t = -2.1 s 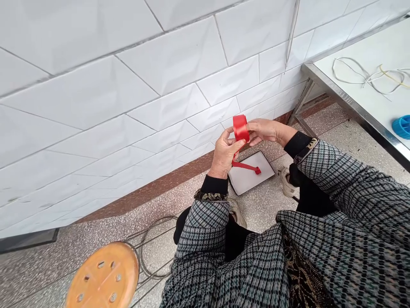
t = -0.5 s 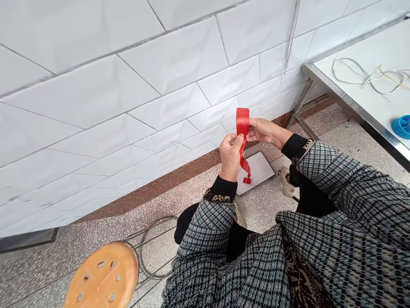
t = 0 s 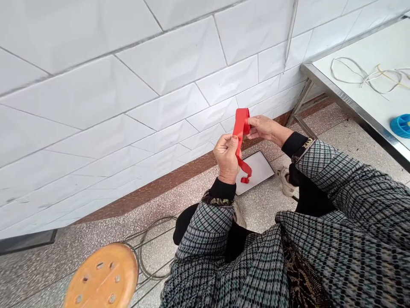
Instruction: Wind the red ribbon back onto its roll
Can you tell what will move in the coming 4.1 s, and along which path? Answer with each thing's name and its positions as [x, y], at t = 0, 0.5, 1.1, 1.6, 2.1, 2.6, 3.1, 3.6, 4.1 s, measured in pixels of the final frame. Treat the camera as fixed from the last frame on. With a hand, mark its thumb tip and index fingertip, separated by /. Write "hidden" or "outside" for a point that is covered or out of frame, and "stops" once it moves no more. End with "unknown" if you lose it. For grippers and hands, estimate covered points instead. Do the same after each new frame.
left hand: [237, 134]/[237, 142] [244, 132]/[237, 140] [246, 133]/[240, 143] [247, 138]/[242, 127] [246, 139]/[239, 131] [244, 132]/[238, 127] [247, 135]/[241, 122] [247, 135]/[236, 121] [244, 137]/[237, 127]
right hand: [242, 124]/[243, 126] [237, 126]/[238, 128] [237, 121]/[238, 125] [239, 124]/[240, 131] [236, 131]/[237, 127] [241, 126]/[243, 123] [240, 123]/[243, 121] [236, 124]/[241, 126] [234, 124]/[237, 128]

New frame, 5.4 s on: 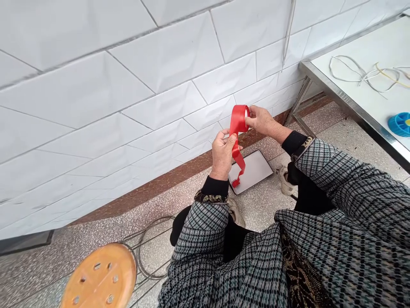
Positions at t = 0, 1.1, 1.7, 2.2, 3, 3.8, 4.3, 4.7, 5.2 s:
red ribbon roll: [240, 119] [242, 117] [243, 122] [242, 125] [244, 115] [244, 120] [245, 123] [242, 128] [244, 118]
left hand: [239, 132]/[233, 133] [244, 131]/[244, 143] [245, 136]/[237, 123] [247, 139]/[239, 127] [241, 130]/[236, 136] [247, 132]/[240, 143] [248, 139]/[242, 126] [249, 138]/[239, 130] [238, 130]/[235, 136]
right hand: [243, 121]/[245, 118] [235, 111]/[238, 124] [235, 119]/[236, 128] [234, 123]/[236, 132] [240, 116]/[245, 115] [235, 113]/[237, 126] [235, 119]/[238, 130] [235, 132]/[237, 129] [242, 122]/[242, 120]

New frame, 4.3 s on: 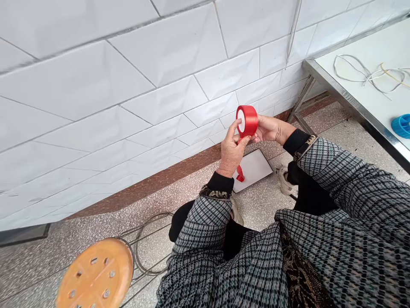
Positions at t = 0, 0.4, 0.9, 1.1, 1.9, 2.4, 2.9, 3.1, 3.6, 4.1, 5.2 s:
left hand: [249, 137]/[243, 124] [250, 136]/[240, 128] [240, 127]/[236, 133] [244, 129]/[241, 137] [247, 135]/[241, 125] [249, 137]/[241, 127] [246, 132]/[238, 129] [240, 127]/[237, 134] [246, 128]/[244, 138] [245, 133]/[238, 124] [247, 143]/[241, 130]
right hand: [237, 117]/[240, 127] [236, 130]/[238, 127] [243, 120]/[244, 117] [242, 120]/[242, 121] [237, 121]/[241, 128] [235, 126]/[240, 133] [242, 128]/[244, 119] [247, 121]/[249, 116] [238, 121]/[240, 124] [238, 116]/[239, 124] [238, 132]/[241, 125]

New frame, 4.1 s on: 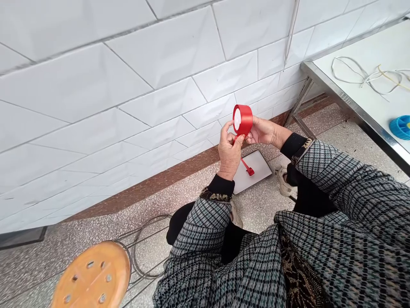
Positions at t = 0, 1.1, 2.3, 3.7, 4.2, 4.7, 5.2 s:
red ribbon roll: [242, 119] [241, 129] [245, 123] [242, 133] [241, 140] [238, 133] [241, 133]
left hand: [243, 135]/[237, 126] [246, 145]/[239, 132] [247, 138]/[242, 146] [246, 148]/[239, 134] [247, 159]/[239, 140] [244, 150]/[235, 133] [245, 151]/[237, 133]
right hand: [237, 118]/[238, 126] [236, 134]/[239, 127] [241, 122]/[242, 127] [233, 130]/[239, 140] [240, 142]/[242, 138] [234, 135]/[238, 140] [232, 136]/[235, 139]

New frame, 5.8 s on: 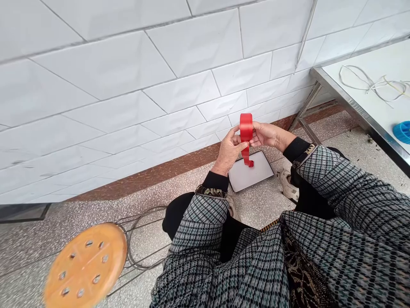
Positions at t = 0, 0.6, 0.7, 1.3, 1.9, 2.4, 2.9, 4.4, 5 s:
right hand: [242, 127]/[243, 131] [238, 132]/[243, 137] [238, 133]/[242, 134] [247, 127]/[249, 126] [241, 128]/[243, 134] [242, 134]/[245, 130] [243, 129]/[244, 127] [240, 126]/[242, 134] [247, 126]/[252, 126]

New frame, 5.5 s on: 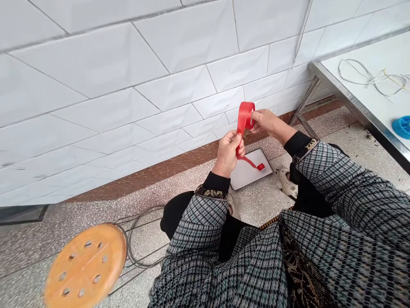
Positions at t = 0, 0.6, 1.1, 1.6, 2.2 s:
red ribbon roll: [247, 115] [246, 118] [246, 121] [244, 125] [246, 118]
left hand: [244, 130]/[240, 137] [245, 130]/[239, 137] [246, 134]/[241, 123] [250, 138]/[242, 125] [244, 130]/[238, 133]
right hand: [244, 117]/[247, 120] [240, 117]/[241, 124] [242, 119]/[240, 128] [235, 123]/[239, 135] [249, 119]/[250, 118]

